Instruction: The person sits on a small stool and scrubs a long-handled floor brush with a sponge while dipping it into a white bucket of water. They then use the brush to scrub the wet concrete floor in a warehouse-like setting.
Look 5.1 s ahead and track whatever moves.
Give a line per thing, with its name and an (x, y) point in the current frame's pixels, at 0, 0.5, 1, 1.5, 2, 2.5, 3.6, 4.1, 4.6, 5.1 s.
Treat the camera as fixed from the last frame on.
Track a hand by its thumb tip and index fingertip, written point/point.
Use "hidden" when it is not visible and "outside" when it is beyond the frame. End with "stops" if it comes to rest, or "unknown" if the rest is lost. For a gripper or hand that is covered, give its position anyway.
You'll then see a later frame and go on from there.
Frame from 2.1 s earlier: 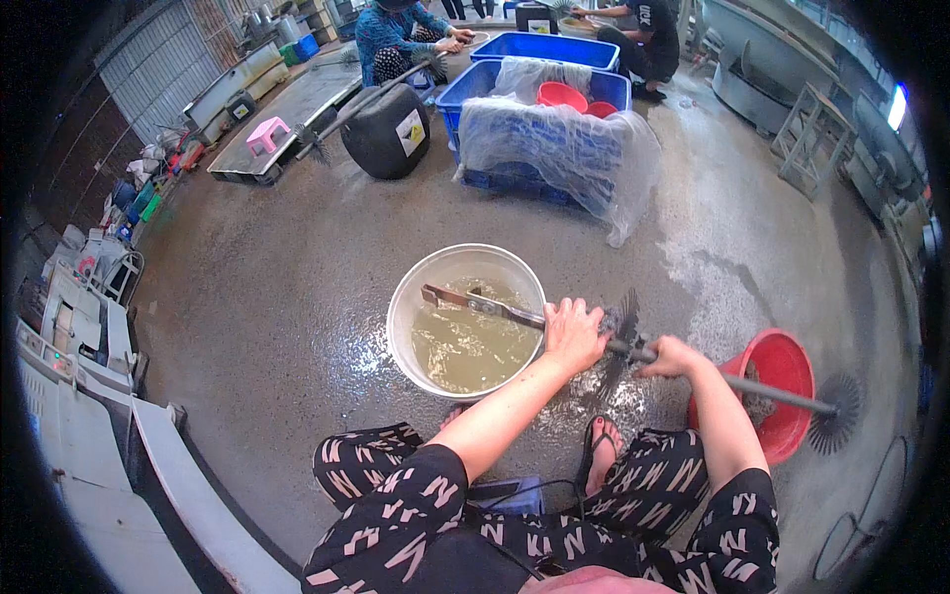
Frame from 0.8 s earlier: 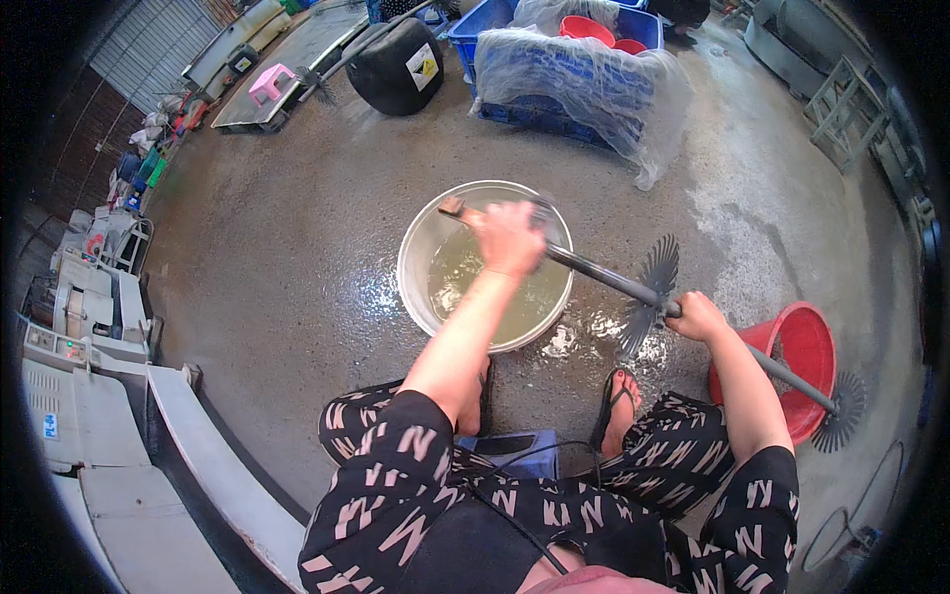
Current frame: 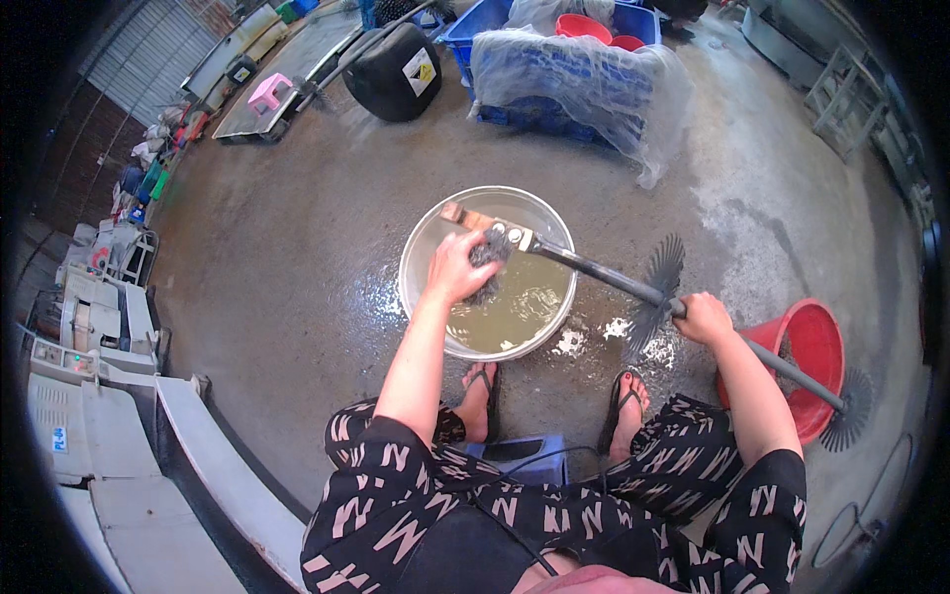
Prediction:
grey steel wool scrubber: (488, 254) (501, 329) (535, 240) (518, 229) (499, 226) (496, 217) (499, 308) (481, 220) (493, 235) (519, 247)
left hand: (496, 263)/(483, 242) (494, 343)/(504, 324) (540, 252)/(528, 230) (525, 238)/(513, 221) (512, 239)/(502, 222) (512, 233)/(499, 218) (501, 319)/(507, 290) (497, 223)/(480, 213) (496, 219)/(483, 211) (526, 243)/(519, 233)

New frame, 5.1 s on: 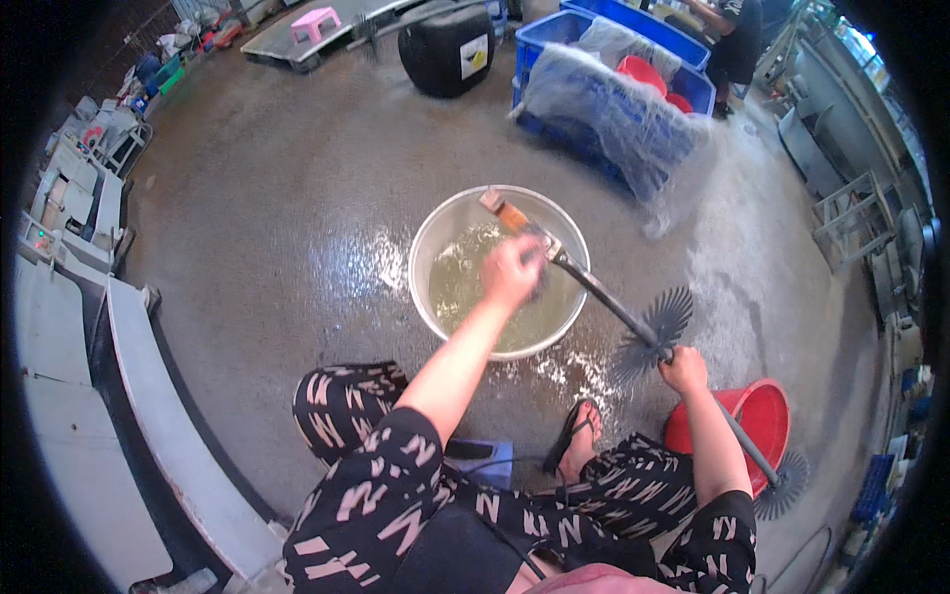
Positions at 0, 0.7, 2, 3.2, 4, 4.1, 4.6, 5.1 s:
grey steel wool scrubber: (534, 255) (511, 239) (504, 235) (507, 250) (495, 263) (477, 285) (515, 245) (550, 236)
left hand: (543, 254)/(539, 243) (524, 230)/(512, 201) (513, 212)/(505, 204) (522, 244)/(521, 225) (501, 261)/(500, 242) (485, 279)/(483, 261) (530, 239)/(526, 220) (552, 235)/(547, 218)

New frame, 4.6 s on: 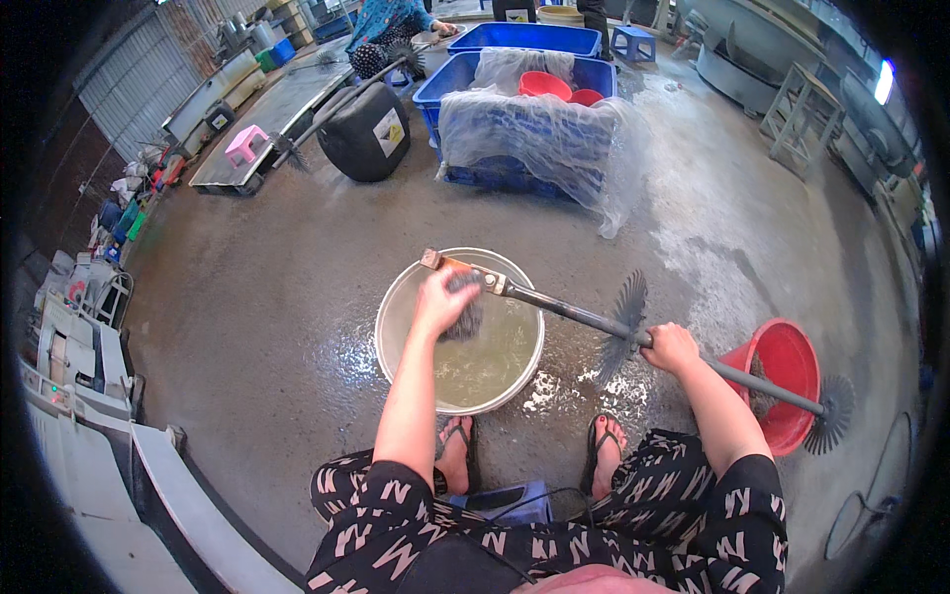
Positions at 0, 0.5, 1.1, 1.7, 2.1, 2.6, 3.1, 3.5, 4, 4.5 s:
grey steel wool scrubber: (465, 301) (493, 282) (464, 275) (479, 267) (503, 297) (499, 291) (494, 284) (471, 292) (475, 295) (445, 270)
left hand: (476, 291)/(467, 275) (494, 280)/(484, 266) (465, 259)/(456, 250) (483, 265)/(473, 252) (508, 301)/(505, 289) (539, 284)/(544, 273) (493, 279)/(485, 267) (479, 293)/(475, 281) (477, 303)/(472, 288) (453, 268)/(445, 258)

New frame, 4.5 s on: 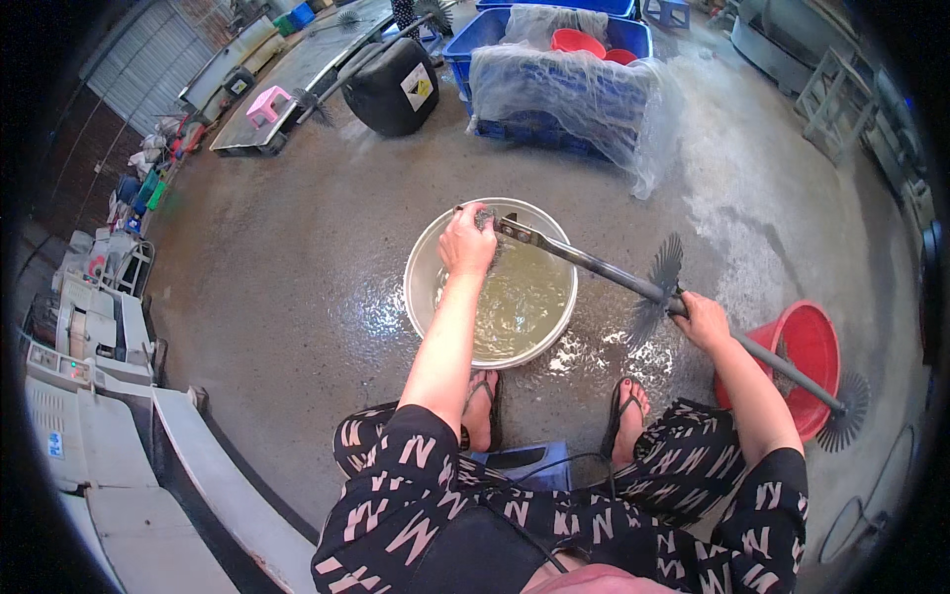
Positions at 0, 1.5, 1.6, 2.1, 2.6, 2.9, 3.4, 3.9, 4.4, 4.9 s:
grey steel wool scrubber: (484, 221) (518, 262) (512, 262) (512, 281) (507, 324) (495, 243) (502, 238) (524, 239) (461, 237) (464, 228)
left hand: (493, 220)/(485, 209) (525, 237)/(516, 222) (517, 233)/(510, 217) (526, 284)/(531, 258) (513, 330)/(521, 314) (501, 225)/(489, 213) (504, 224)/(492, 211) (527, 235)/(520, 222) (460, 218)/(450, 211) (484, 307)/(486, 298)

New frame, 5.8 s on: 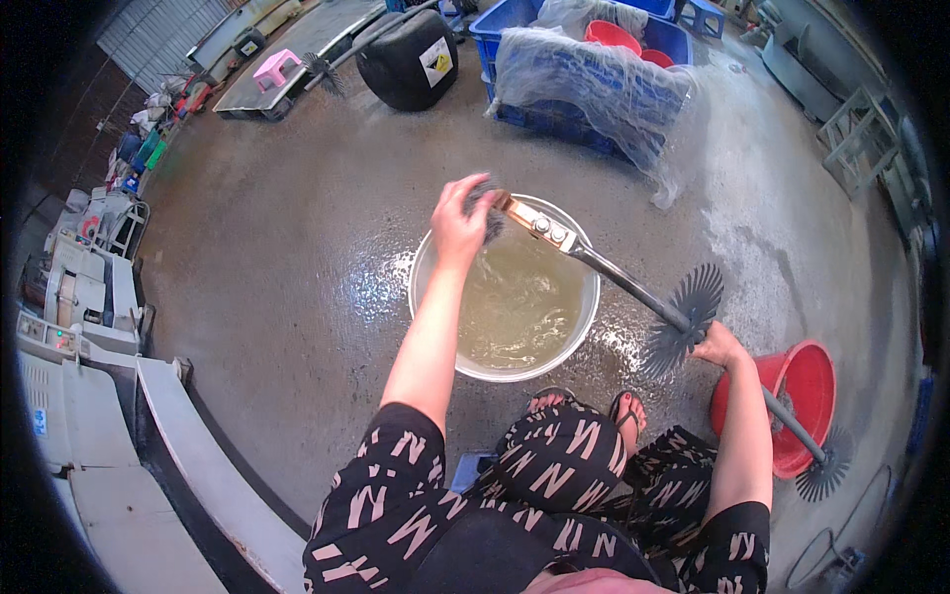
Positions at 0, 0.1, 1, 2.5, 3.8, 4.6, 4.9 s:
grey steel wool scrubber: (485, 206) (494, 201) (521, 219) hidden (504, 234) (496, 209) (507, 261)
left hand: (491, 194)/(483, 182) (501, 187)/(495, 174) (525, 206)/(517, 194) (496, 312)/(487, 295) (515, 216)/(509, 201) (503, 188)/(494, 178) (515, 227)/(510, 214)
right hand: (683, 355)/(695, 339) (683, 351)/(695, 339) (678, 331)/(696, 327) (676, 351)/(690, 340) (684, 349)/(701, 344) stops

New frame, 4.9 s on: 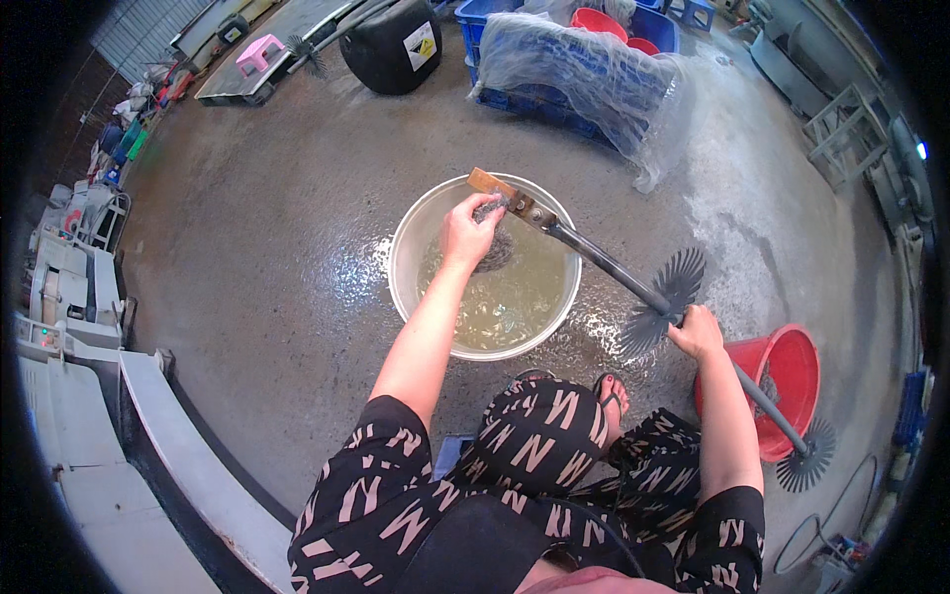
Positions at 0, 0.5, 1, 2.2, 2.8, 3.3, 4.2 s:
grey steel wool scrubber: (493, 238) (511, 217) (504, 233) (492, 239) (477, 265) (498, 228) (488, 239)
left hand: (501, 203)/(496, 191) (513, 191)/(506, 180) (507, 205)/(500, 198) (493, 217)/(487, 209) (486, 251)/(485, 236) (508, 216)/(505, 199) (502, 223)/(499, 208)

